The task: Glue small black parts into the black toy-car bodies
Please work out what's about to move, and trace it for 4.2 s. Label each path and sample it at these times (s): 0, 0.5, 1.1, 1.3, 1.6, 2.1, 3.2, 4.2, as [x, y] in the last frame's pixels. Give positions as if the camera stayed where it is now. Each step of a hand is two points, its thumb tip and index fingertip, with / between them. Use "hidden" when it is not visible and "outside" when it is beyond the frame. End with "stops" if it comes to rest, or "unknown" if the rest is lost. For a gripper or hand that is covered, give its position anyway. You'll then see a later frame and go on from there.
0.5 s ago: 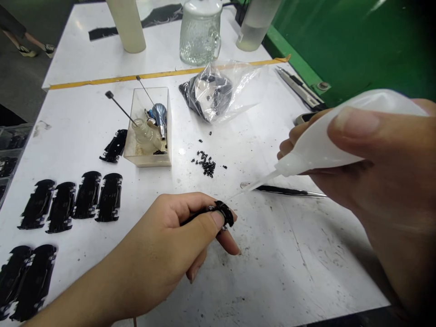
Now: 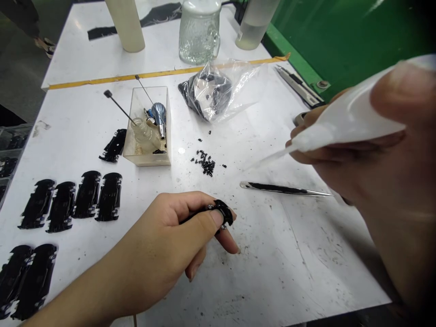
black toy-car body: [210, 213] [211, 218] [203, 222] [203, 221] [200, 220] [199, 217] [211, 232] [210, 241]
translucent long-nozzle glue bottle: [308, 114] [293, 100] [252, 117] stops
metal tweezers: [285, 189] [285, 189] [288, 190] [316, 141] [345, 158] [296, 166] [348, 190] [345, 195]
left hand: [229, 210]/[234, 225] [226, 208]/[237, 226] [224, 203]/[235, 215] [225, 203]/[235, 217] [223, 198]/[230, 223] [219, 198]/[229, 210] [231, 224]/[242, 237] [229, 212]/[238, 252]

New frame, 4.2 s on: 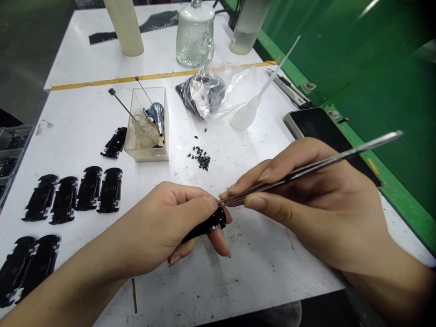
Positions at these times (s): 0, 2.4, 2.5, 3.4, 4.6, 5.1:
black toy-car body: [206, 224] [194, 213] [197, 214] [197, 206] hidden hidden
black toy-car body: [16, 271] [16, 271] [16, 271] [16, 271] [16, 271] [65, 264]
metal tweezers: [310, 169] [265, 163] stops
left hand: [222, 199]/[230, 233] [207, 190]/[226, 212] [207, 191]/[226, 214] [204, 184]/[222, 202] unknown

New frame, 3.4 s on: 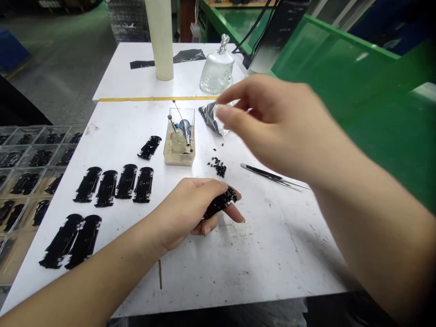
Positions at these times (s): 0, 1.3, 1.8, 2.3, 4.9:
black toy-car body: [61, 241] [61, 241] [122, 232] [235, 215] [225, 214]

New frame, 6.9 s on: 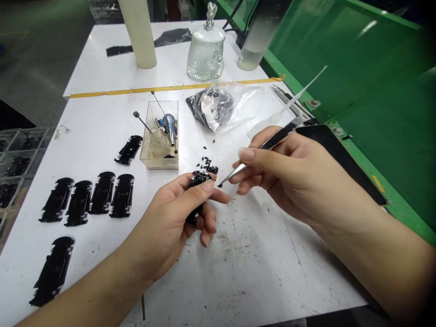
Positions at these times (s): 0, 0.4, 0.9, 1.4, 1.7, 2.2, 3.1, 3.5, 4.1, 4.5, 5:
black toy-car body: [197, 195] [196, 195] [197, 197] [210, 219] [207, 222] [205, 219] [204, 219] [203, 219] [201, 221] [201, 221] [200, 218]
metal tweezers: [262, 149] [288, 148] [297, 159] hidden [298, 149] [284, 151] [286, 155] [286, 156] [291, 170] [254, 177] [254, 177]
thin metal rod with dark flat head: [146, 127] [146, 127] [146, 127] [146, 127] [146, 127] [146, 127] [146, 127] [146, 127] [146, 127] [146, 127] [149, 110]
tiny black plastic part: [220, 185] [214, 189] [214, 194] [225, 193] [223, 194] [218, 195] [219, 196] hidden hidden hidden hidden
left hand: [220, 178]/[222, 190] [216, 181]/[220, 192] [219, 183]/[222, 188] [229, 202]/[243, 214] [225, 200]/[244, 217] [222, 200]/[243, 219] [220, 205]/[245, 221] [218, 191]/[242, 221] [215, 195]/[236, 220] [217, 194]/[234, 219] [218, 194]/[232, 214]
right hand: [236, 149]/[248, 148] [238, 163]/[258, 156] [241, 180]/[260, 172] [268, 157]/[289, 149] [259, 165]/[278, 160] [256, 175]/[269, 168] [253, 178]/[271, 169] [254, 176]/[273, 172] [272, 188]/[292, 178] [204, 140]/[211, 124] [135, 109]/[146, 123]

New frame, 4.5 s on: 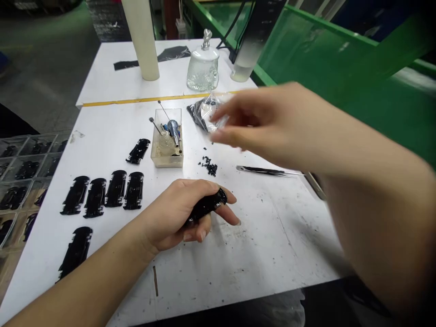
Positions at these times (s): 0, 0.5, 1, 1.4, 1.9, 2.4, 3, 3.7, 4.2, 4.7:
black toy-car body: [206, 206] [204, 204] [202, 201] [201, 199] [200, 199] [204, 201] [204, 193] hidden hidden hidden
black toy-car body: [76, 253] [76, 253] [76, 253] [76, 253] [76, 253] [76, 253] [76, 253] [76, 253] [76, 251] [128, 220]
thin metal rod with dark flat head: [158, 130] [161, 116] [298, 139] [258, 153] [274, 145] [158, 93] [163, 125] stops
left hand: [218, 184]/[232, 202] [219, 183]/[231, 199] [213, 177]/[228, 193] [212, 174]/[228, 191] [211, 176]/[228, 190] [214, 180]/[229, 195] [200, 169]/[224, 175] [204, 167]/[219, 185] [91, 244]/[81, 228] [122, 189]/[139, 186]
right hand: [207, 140]/[211, 127] [151, 116]/[158, 127] [305, 107]/[310, 126] [259, 139]/[253, 154] [276, 129]/[266, 142] [161, 73]/[163, 91] [230, 171]/[236, 154] unknown

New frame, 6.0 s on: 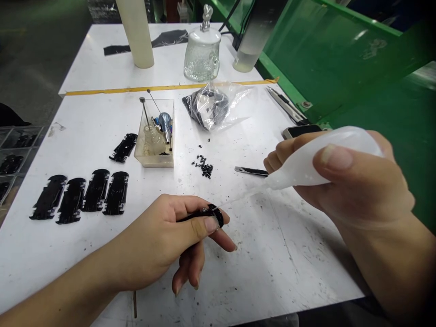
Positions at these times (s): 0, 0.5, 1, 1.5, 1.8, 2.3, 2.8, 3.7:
black toy-car body: [203, 216] [203, 216] [204, 217] [204, 217] [203, 218] [203, 217] [197, 209] [185, 204]
translucent long-nozzle glue bottle: [320, 158] [314, 160] [315, 160] [275, 114] [248, 132] stops
metal tweezers: [258, 172] [258, 172] [258, 172] [258, 172] [258, 172] [256, 148] [256, 158] [267, 176]
left hand: [224, 216]/[228, 229] [224, 218]/[228, 229] [223, 217]/[228, 228] [225, 217]/[228, 228] [225, 217]/[228, 230] [224, 217]/[227, 228] [217, 204]/[225, 214] [208, 193]/[207, 192]
right hand: [317, 154]/[319, 183] [306, 160]/[283, 176] [315, 153]/[284, 173] [253, 129]/[261, 126] [252, 149]/[266, 139] [248, 175]/[262, 159] [217, 169]/[236, 163] [225, 192]/[246, 180]

